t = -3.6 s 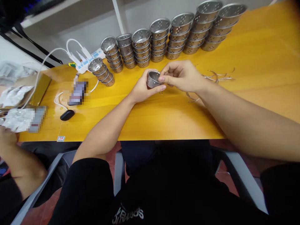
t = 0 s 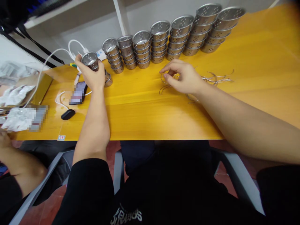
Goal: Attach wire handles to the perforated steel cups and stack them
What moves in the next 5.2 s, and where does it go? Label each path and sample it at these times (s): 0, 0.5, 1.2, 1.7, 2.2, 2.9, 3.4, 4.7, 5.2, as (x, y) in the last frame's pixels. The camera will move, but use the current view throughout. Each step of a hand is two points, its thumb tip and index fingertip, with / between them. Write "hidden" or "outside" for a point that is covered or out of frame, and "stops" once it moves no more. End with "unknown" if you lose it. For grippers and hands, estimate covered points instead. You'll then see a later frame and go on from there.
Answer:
perforated steel cup: (229, 18) (229, 18) (229, 18) (229, 18) (229, 18) (232, 20) (237, 21) hidden hidden
short stack of steel cups: (213, 44) (213, 44) (213, 44) (213, 44) (213, 44) (212, 41) (214, 45) hidden (213, 53)
left hand: (100, 65)/(80, 54) (128, 64)/(117, 51) (136, 82)/(132, 70) (130, 78)/(121, 63) (133, 82)/(123, 68) (136, 83)/(130, 71) (135, 83)/(130, 70) (137, 83)/(132, 71) (138, 83)/(132, 71)
right hand: (157, 79)/(158, 76) (157, 79)/(158, 76) (161, 72)/(166, 72) (158, 76)/(163, 78) (171, 60)/(176, 47) (217, 56)/(235, 25) (227, 52)/(242, 23) unknown

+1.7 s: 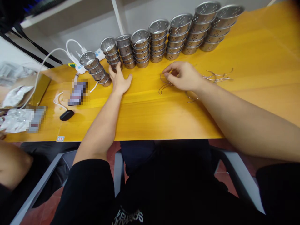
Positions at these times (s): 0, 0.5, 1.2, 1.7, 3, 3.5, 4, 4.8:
perforated steel cup: (221, 28) (222, 28) (223, 28) (226, 30) hidden hidden hidden (149, 75)
perforated steel cup: (228, 15) (228, 15) (231, 19) (235, 19) hidden hidden hidden (160, 76)
short stack of steel cups: (212, 42) (212, 42) (211, 40) (213, 44) hidden (213, 50) stops
left hand: (129, 78)/(120, 63) (132, 82)/(122, 68) (135, 83)/(129, 70) (135, 83)/(128, 70) (136, 83)/(131, 71) (137, 83)/(131, 71) (145, 79)/(138, 64) (158, 83)/(149, 67)
right hand: (158, 76)/(162, 77) (170, 59)/(175, 46) (216, 54)/(234, 24) (226, 51)/(240, 21) unknown

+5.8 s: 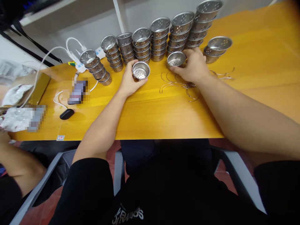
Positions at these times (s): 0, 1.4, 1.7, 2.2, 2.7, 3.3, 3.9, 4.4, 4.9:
perforated steel cup: (141, 71) (143, 73) (143, 72) (141, 73) (140, 67) (152, 74) (158, 78) (155, 79) (154, 79)
curved wire handle: hidden hidden (177, 78) (175, 78) (178, 58) (163, 71) (158, 75) (156, 77) (154, 78)
left hand: (145, 82)/(137, 62) (148, 83)/(141, 65) (149, 82)/(141, 64) (150, 84)/(141, 65) (147, 75)/(139, 57) (156, 86)/(150, 66) (164, 92)/(157, 70) (163, 86)/(157, 78) (159, 93)/(157, 74)
right hand: (170, 71)/(178, 57) (180, 79)/(176, 79) (177, 78)/(175, 77) (175, 76)/(172, 75) (176, 59)/(172, 58) (155, 70)/(165, 71) (152, 74)/(161, 72) (153, 74)/(160, 78) (155, 82)/(162, 78)

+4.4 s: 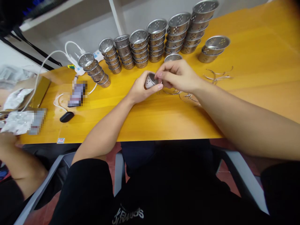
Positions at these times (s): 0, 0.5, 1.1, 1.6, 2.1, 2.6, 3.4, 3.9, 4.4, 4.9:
perforated steel cup: (152, 81) (151, 81) (151, 81) (146, 78) (146, 78) (145, 76) (130, 75) (128, 74) stops
perforated steel cup: (173, 59) (173, 59) (173, 59) (173, 59) (173, 59) (173, 59) (172, 62) (171, 59) (146, 75) (146, 75)
curved wire handle: (154, 78) (152, 79) (151, 79) (152, 75) (149, 77) (148, 75) hidden hidden hidden hidden
left hand: (162, 87)/(156, 79) (158, 94)/(155, 75) (159, 91)/(154, 76) (156, 88)/(150, 70) (154, 88)/(150, 68) (152, 88)/(147, 70) (135, 81)/(126, 66) (144, 76)/(137, 61) (153, 83)/(147, 59) (153, 83)/(146, 62)
right hand: (151, 76)/(158, 79) (153, 84)/(159, 80) (153, 85)/(159, 80) (152, 79)/(156, 72) (154, 85)/(152, 82) (153, 89)/(149, 79) (173, 68)/(169, 62) (175, 65)/(171, 64) (168, 74)/(166, 68) (182, 80)/(181, 82)

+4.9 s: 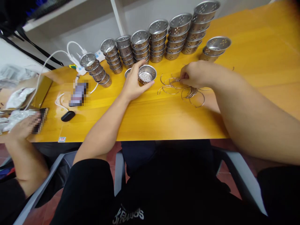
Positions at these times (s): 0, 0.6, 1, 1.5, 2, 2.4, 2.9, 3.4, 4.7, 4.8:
perforated steel cup: (147, 75) (147, 73) (144, 75) (146, 73) (154, 79) (154, 79) (155, 81) (153, 81) (149, 76) (149, 77)
curved wire handle: (179, 81) (177, 64) (171, 63) (167, 65) (158, 74) (156, 76) (155, 80) (152, 82) (152, 76) (152, 76)
left hand: (154, 83)/(147, 62) (154, 82)/(146, 58) (155, 84)/(144, 63) (156, 80)/(147, 62) (161, 91)/(153, 68) (163, 92)/(155, 70) (165, 92)/(156, 74) (160, 92)/(156, 74) (158, 85)/(149, 67) (158, 86)/(150, 67)
right hand: (182, 80)/(182, 82) (178, 64)/(173, 63) (173, 62)/(167, 61) (166, 66)/(164, 65) (151, 74)/(159, 74) (150, 76)/(159, 74) (152, 78)/(157, 79) (155, 84)/(161, 81) (154, 83)/(155, 79) (153, 86)/(153, 82)

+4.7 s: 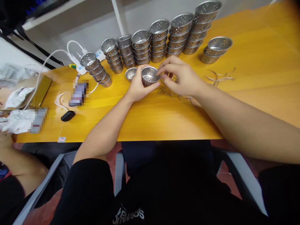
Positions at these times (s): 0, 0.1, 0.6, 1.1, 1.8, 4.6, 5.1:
perforated steel cup: (150, 76) (150, 76) (150, 76) (127, 67) (130, 70) stops
short stack of steel cups: (216, 50) (216, 50) (216, 50) (216, 50) (216, 50) (208, 48) (205, 48)
left hand: (158, 85)/(150, 67) (158, 86)/(150, 67) (157, 85)/(150, 63) (133, 70)/(124, 60) (137, 77)/(127, 63) (140, 72)/(131, 60) (141, 73)/(131, 61)
right hand: (154, 83)/(156, 79) (154, 86)/(154, 81) (155, 85)/(152, 78) (165, 64)/(167, 64) (169, 65)/(166, 66) (199, 55)/(206, 53) (200, 55)/(206, 55)

